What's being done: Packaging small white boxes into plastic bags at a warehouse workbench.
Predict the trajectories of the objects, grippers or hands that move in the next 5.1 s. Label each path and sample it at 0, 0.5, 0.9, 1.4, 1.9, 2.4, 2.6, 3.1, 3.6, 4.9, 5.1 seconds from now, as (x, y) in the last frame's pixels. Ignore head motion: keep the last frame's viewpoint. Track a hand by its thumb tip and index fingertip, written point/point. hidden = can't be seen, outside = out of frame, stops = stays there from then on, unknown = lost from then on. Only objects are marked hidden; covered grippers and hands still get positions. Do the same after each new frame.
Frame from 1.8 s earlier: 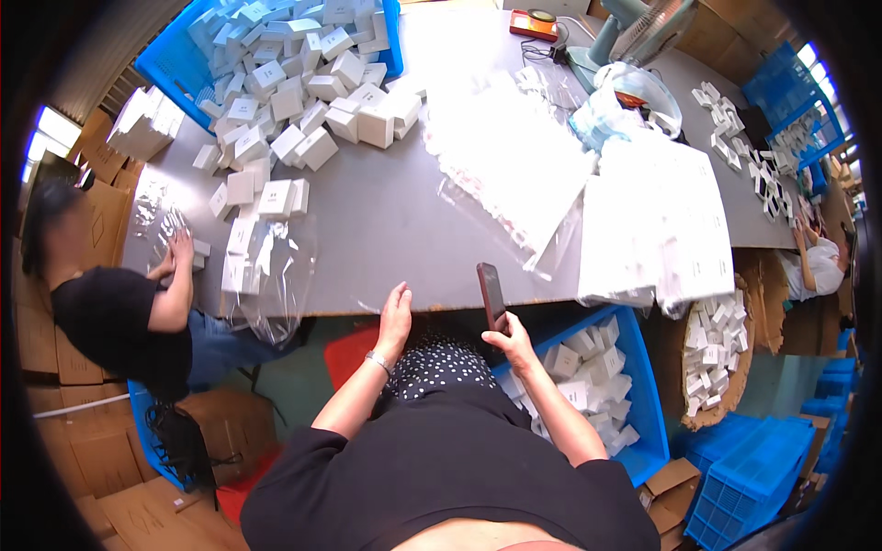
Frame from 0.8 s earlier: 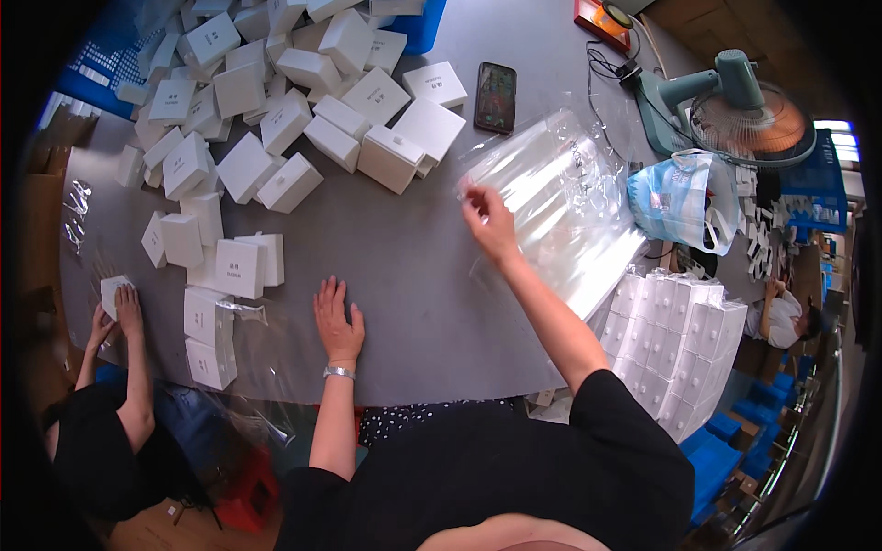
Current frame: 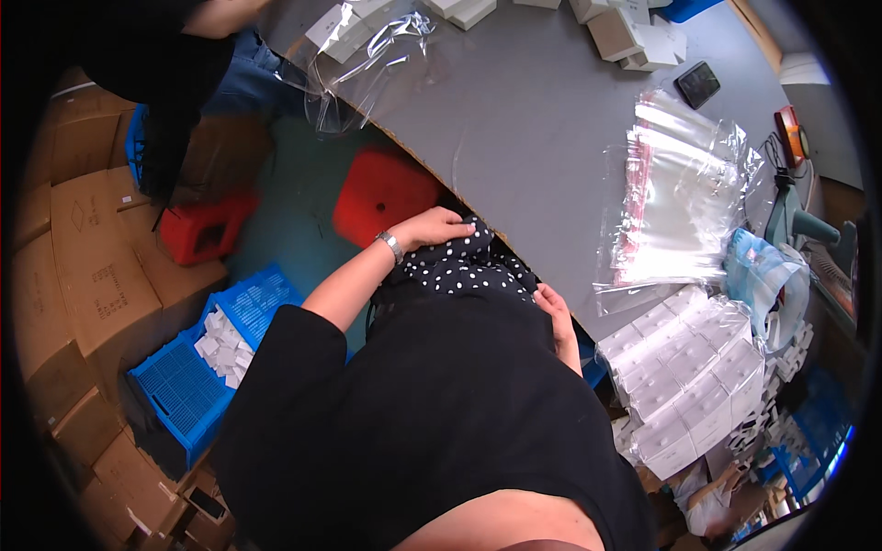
clear plastic bag of white boxes: (361, 52) (361, 52) (361, 52) (367, 50) (420, 62) (431, 52) (431, 52) (431, 52) (431, 52) (407, 53) (413, 52)
small white box: outside outside outside outside (538, 116) (571, 171) (579, 150) (555, 198) (532, 163) (418, 90) (373, 97)
small white box: (475, 8) (475, 8) (475, 8) (463, 20) (530, 123) (547, 135) (547, 135) (537, 149) (535, 145) (434, 112) (388, 129)
left hand: (473, 229)/(455, 242) (497, 257)/(488, 256) (448, 212)/(449, 221) (349, 34)/outside (405, 59)/(438, 12) (386, 77)/(407, 25) (372, 80)/(385, 40) (544, 131)/(582, 114) (519, 151)/(507, 135) (354, 79)/(351, 64) (358, 83)/(353, 71)
right hand: (533, 290)/(525, 291) (502, 275)/(497, 266) (451, 234)/(449, 229) (444, 12)/outside (544, 156)/(560, 120) (543, 178)/(601, 194) (556, 163)/(605, 165) (541, 213)/(582, 209) (517, 172)/(561, 177) (425, 128)/(450, 90) (391, 144)/(403, 98)

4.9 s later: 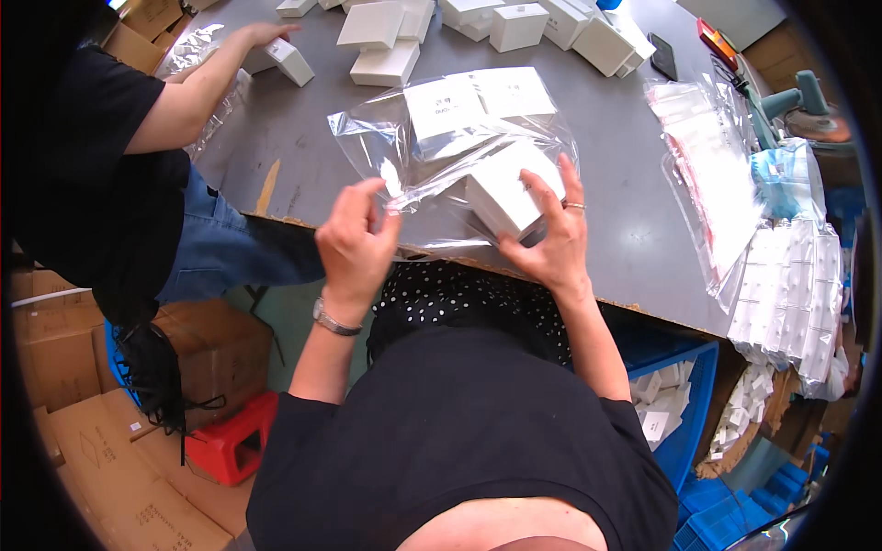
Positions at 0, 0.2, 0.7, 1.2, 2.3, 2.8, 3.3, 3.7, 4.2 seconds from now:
clear plastic bag of white boxes: (455, 145) (467, 140) (466, 146) (475, 155) (460, 142) (445, 154) (433, 155) (432, 160) (451, 150)
small white box: (518, 185) (466, 216) (434, 200) (434, 171) (368, 150) (354, 152) stops
small white box: (496, 214) (452, 258) (420, 235) (420, 199) hidden hidden hidden hidden hidden
small white box: hidden hidden hidden hidden (617, 49) (617, 40) (565, 105) stops
small white box: hidden hidden hidden hidden hidden hidden (633, 56) (621, 73) (621, 104)
left hand: (392, 206)/(382, 184) (401, 209)/(391, 193) (375, 203)/(371, 194) (396, 234)/(388, 229) (406, 252)/(401, 251) (381, 257)/(377, 260) (380, 259)/(376, 260) (381, 262)/(377, 262) (391, 264)/(377, 246)
right hand: (509, 236)/(526, 175) (481, 274)/(474, 208) (456, 252)/(439, 179) (444, 216)/(446, 150) (381, 206)/(383, 187) (592, 49)/(629, 24) (563, 59)/(591, 47) (626, 67)/(632, 52) (626, 149)/(631, 88)

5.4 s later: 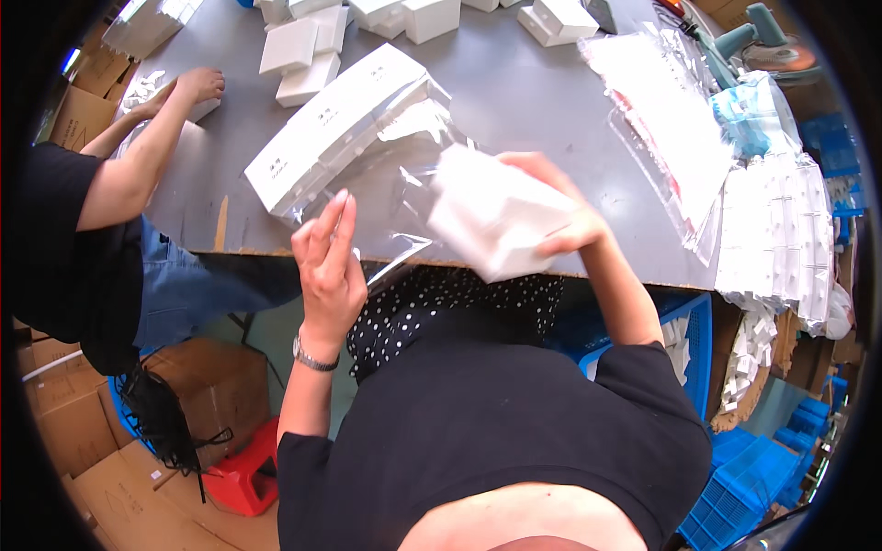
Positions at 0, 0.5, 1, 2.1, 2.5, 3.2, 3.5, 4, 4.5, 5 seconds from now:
clear plastic bag of white boxes: (369, 158) (370, 165) (383, 150) (380, 155) (381, 149) (384, 145) (383, 149) (371, 148) (357, 143) (364, 150)
small white box: (475, 237) (419, 139) hidden hidden hidden hidden hidden hidden hidden hidden
small white box: (503, 200) (432, 106) (426, 93) stops
small white box: hidden hidden (587, 115) (587, 115) (587, 115) (565, 121) (566, 118) (535, 175) (385, 195) (388, 157)
small white box: hidden hidden (566, 10) (633, 107) (630, 166) (587, 101) (585, 97) (557, 148) (401, 163) (452, 176)
left hand: (339, 249)/(352, 197) (377, 263)/(356, 234) (363, 276)/(350, 273) (357, 274)/(347, 270) (375, 273)/(347, 257) (360, 258)/(383, 237) (366, 250)/(376, 202) (357, 248)/(364, 201) (364, 254)/(364, 220) (372, 250)/(362, 215)
right hand: (544, 250)/(495, 163) (434, 163)/(461, 102) (455, 214)/(452, 193) (621, 139)/(639, 104) (623, 181)/(658, 163) (567, 132)/(605, 101) (562, 115)/(602, 90) (560, 191)/(571, 132) (417, 208)/(409, 146) (467, 202)/(482, 155)

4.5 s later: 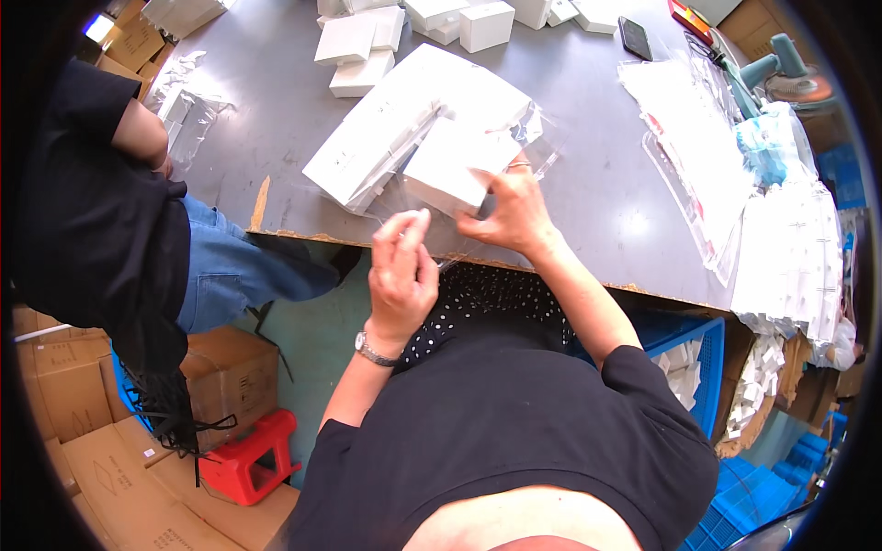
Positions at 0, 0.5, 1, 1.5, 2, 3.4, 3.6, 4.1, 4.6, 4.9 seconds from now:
clear plastic bag of white boxes: (420, 138) (426, 146) (438, 147) (432, 143) (422, 137) (428, 146) (428, 144) (432, 144) (426, 149) (421, 143)
small white box: (441, 190) (448, 155) (448, 155) hidden hidden hidden hidden hidden hidden hidden
small white box: (462, 161) (512, 178) (471, 159) (448, 146) (435, 139) stops
small white box: hidden hidden hidden hidden (485, 15) (485, 15) (515, 75) (566, 108) (561, 209) (471, 266)
small white box: hidden hidden hidden hidden outside (536, 25) (514, 54) (577, 88) (574, 183) (474, 220)
left hand: (414, 245)/(422, 210) (422, 242)/(420, 206) (431, 229)/(432, 216) (441, 234)/(437, 227) (429, 248)/(428, 243) (421, 246)/(421, 239) (420, 246)/(419, 240) (414, 246)/(410, 242) (429, 264)/(422, 221) (433, 270)/(431, 217)
right hand: (465, 208)/(465, 148) (516, 206)/(533, 164) (499, 158)/(485, 178) (487, 152)/(485, 179) (506, 108)/(509, 116) (550, 70)/(534, 31) (529, 93)/(504, 53) (563, 112)/(572, 72) (592, 220)/(578, 153) (496, 258)/(463, 195)

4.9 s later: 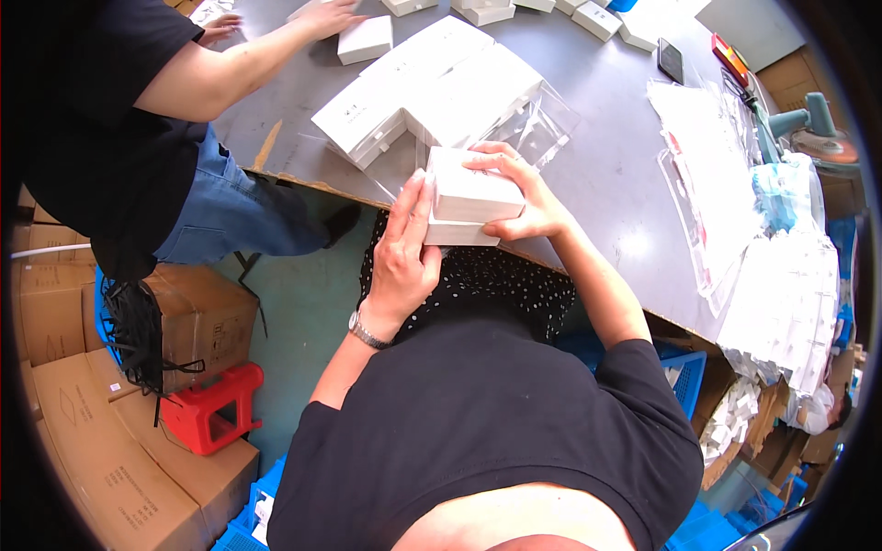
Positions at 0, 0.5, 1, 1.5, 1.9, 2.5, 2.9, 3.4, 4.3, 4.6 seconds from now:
clear plastic bag of white boxes: (434, 107) (428, 114) (425, 113) (416, 106) (422, 96) (429, 116) (431, 109) (429, 115) (428, 111) (413, 69)
small white box: (462, 231) (436, 210) hidden hidden hidden hidden hidden hidden hidden hidden
small white box: (473, 186) (441, 180) (414, 162) (382, 144) (382, 131) hidden hidden hidden hidden hidden
left hand: (423, 237)/(429, 181) (430, 236)/(444, 189) (420, 229)/(433, 185) (405, 231)/(421, 196) (418, 156)/(413, 120) (388, 134)/(385, 111) (411, 153)/(421, 107) (394, 191)/(405, 152) (361, 206)/(363, 204) (254, 110)/(265, 114)
right hand: (488, 236)/(466, 167) (452, 228)/(445, 170) (441, 220)/(437, 212) (418, 206)/(411, 194) (466, 196)/(450, 186) (493, 181)/(489, 171) (487, 194)/(493, 190) (515, 235)/(517, 230) (570, 176)/(556, 173) (567, 46)/(562, 52)

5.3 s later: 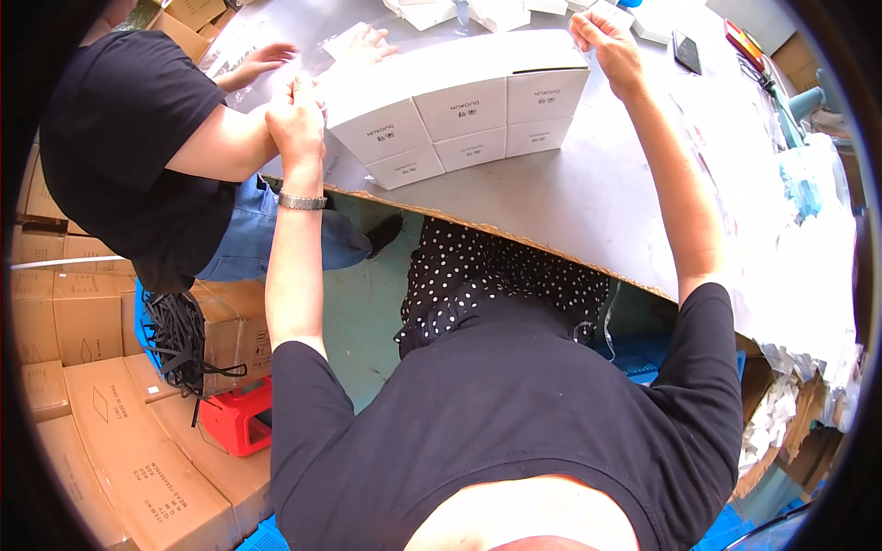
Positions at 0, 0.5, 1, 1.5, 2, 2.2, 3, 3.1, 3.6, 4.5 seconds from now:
clear plastic bag of white boxes: (458, 110) (458, 126) (470, 200) (786, 184) hidden hidden hidden hidden hidden hidden
empty clear plastic bag: hidden hidden hidden hidden hidden hidden (704, 102) (609, 118) (483, 109) (488, 125)
left hand: (300, 74)/(314, 82) (304, 126)/(307, 141) (357, 252)/(370, 230) (650, 165)/(655, 75) (527, 176)/(523, 142) (503, 180)/(496, 155) (505, 157)/(506, 147) (495, 137)/(497, 133) (449, 158)/(443, 131) (486, 162)/(480, 159)
right hand: (576, 19)/(570, 33) (587, 61)/(584, 81) (577, 224)/(583, 208) (834, 332)/(833, 297) unknown

